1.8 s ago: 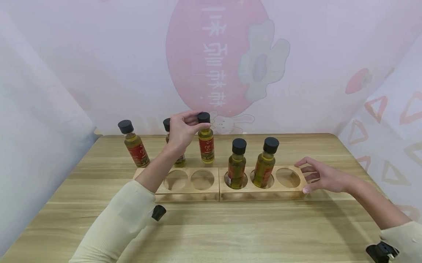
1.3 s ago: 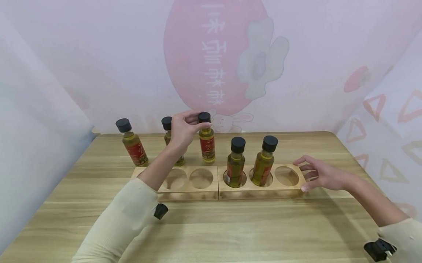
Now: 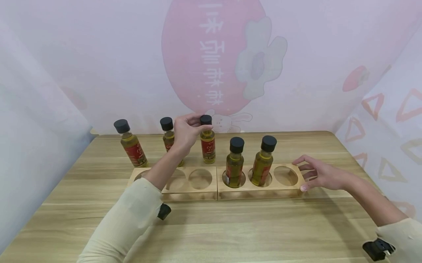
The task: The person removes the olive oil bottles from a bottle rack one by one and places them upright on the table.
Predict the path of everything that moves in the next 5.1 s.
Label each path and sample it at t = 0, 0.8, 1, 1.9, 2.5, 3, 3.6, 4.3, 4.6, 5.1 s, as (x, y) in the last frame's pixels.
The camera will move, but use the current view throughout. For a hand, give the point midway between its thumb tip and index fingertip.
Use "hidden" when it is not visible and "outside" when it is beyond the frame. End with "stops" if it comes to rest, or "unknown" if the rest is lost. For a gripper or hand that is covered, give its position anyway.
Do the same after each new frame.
left hand: (202, 119) (201, 119) (198, 119) (198, 134) (214, 145) (223, 147) (232, 146) stops

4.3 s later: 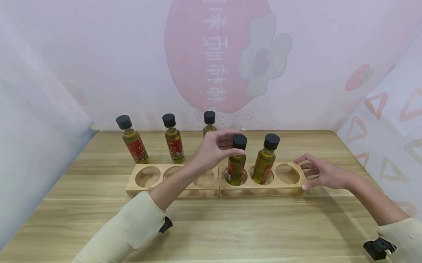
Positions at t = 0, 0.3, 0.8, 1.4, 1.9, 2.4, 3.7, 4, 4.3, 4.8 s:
olive oil bottle with black cap: (237, 162) (237, 162) (236, 162) (235, 161) (236, 157) (238, 151) (238, 135) stops
left hand: (235, 143) (235, 142) (235, 141) (234, 138) (234, 131) (235, 125) (232, 108) (232, 109) (233, 110) (234, 113)

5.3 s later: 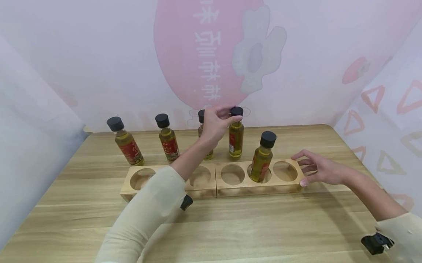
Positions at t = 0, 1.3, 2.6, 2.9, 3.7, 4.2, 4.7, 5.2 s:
left hand: (232, 112) (236, 112) (236, 112) (232, 114) (241, 129) (252, 136) (259, 138) (263, 138)

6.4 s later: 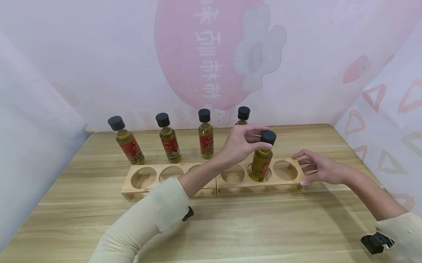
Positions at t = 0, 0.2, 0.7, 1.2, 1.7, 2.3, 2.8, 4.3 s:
olive oil bottle with black cap: (262, 159) (262, 158) (262, 158) (262, 156) (264, 154) (266, 147) (269, 144) (274, 129)
left hand: (262, 138) (263, 138) (263, 137) (263, 135) (264, 129) (268, 122) (271, 117) (274, 103)

